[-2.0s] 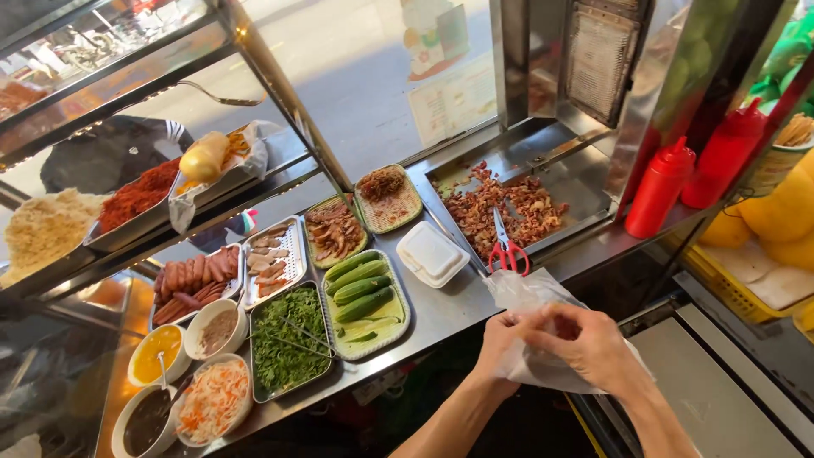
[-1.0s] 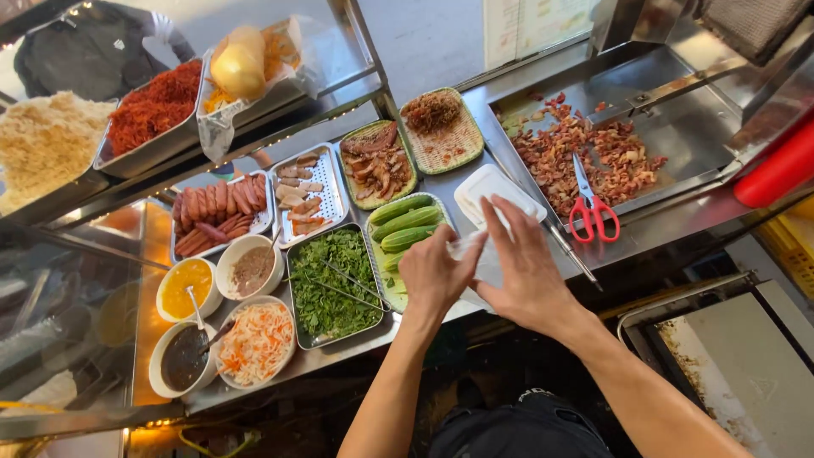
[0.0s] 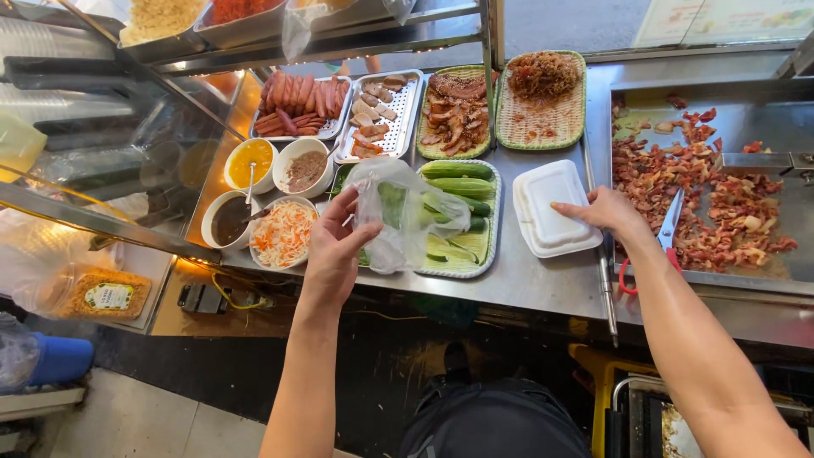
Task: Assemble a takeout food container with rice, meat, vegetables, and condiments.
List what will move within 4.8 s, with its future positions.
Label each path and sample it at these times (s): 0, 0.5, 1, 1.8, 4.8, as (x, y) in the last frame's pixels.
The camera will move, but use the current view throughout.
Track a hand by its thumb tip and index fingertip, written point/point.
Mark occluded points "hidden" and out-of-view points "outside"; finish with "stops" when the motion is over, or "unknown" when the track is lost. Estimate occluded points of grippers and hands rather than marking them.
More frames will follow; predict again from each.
clear plastic bag: (401, 214) (389, 189) (430, 189) (582, 227) hidden
white foam takeout box: (556, 207) (553, 207) (440, 260) (580, 224) hidden
left hand: (377, 227)/(362, 186) (358, 193)/(348, 177) (413, 199)/(405, 186) (530, 212)/(533, 189) unknown
right hand: (555, 211)/(583, 214) (560, 211)/(563, 214) (456, 252)/(435, 256) (562, 234)/(566, 226) unknown

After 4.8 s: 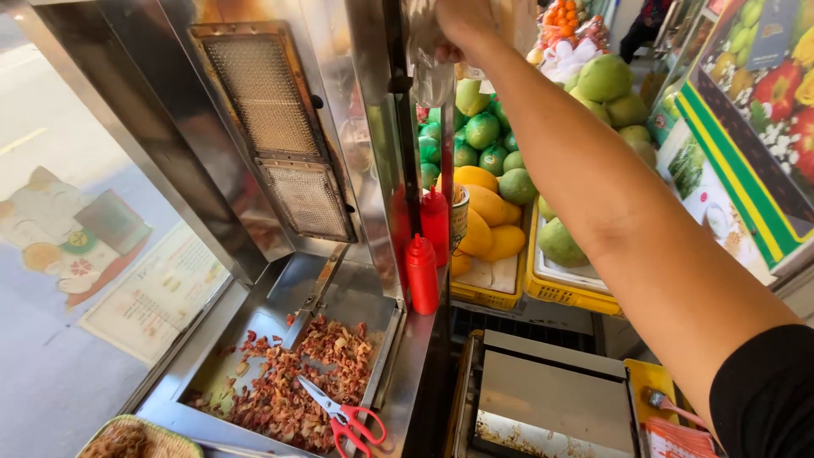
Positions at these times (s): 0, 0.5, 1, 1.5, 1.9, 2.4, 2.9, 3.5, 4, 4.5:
white plastic spoon: hidden hidden (446, 40) outside hidden hidden hidden hidden hidden hidden
right hand: (448, 7)/(446, 31) (422, 41)/(420, 37) outside outside outside outside outside outside outside outside

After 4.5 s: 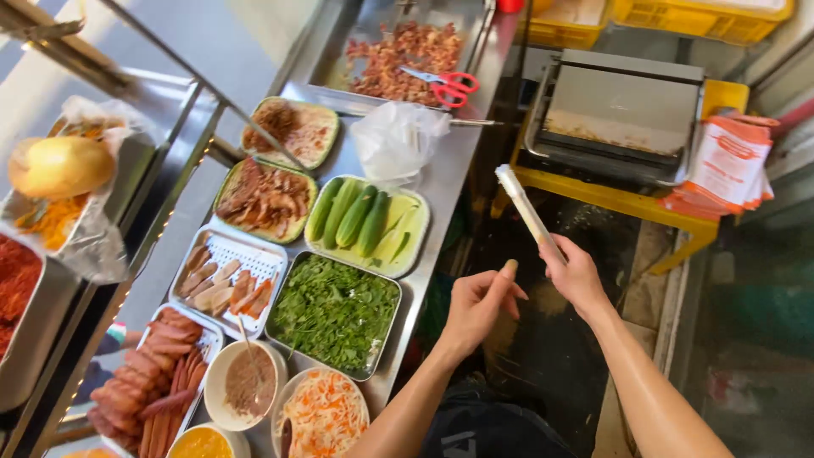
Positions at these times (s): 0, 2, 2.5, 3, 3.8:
clear plastic bag: (397, 140) (397, 140) (397, 140) (392, 146) (383, 159)
metal tongs: (530, 214) hidden hidden hidden (330, 258)
right hand: (543, 243)/(543, 238) outside outside outside (379, 166)/(365, 166)

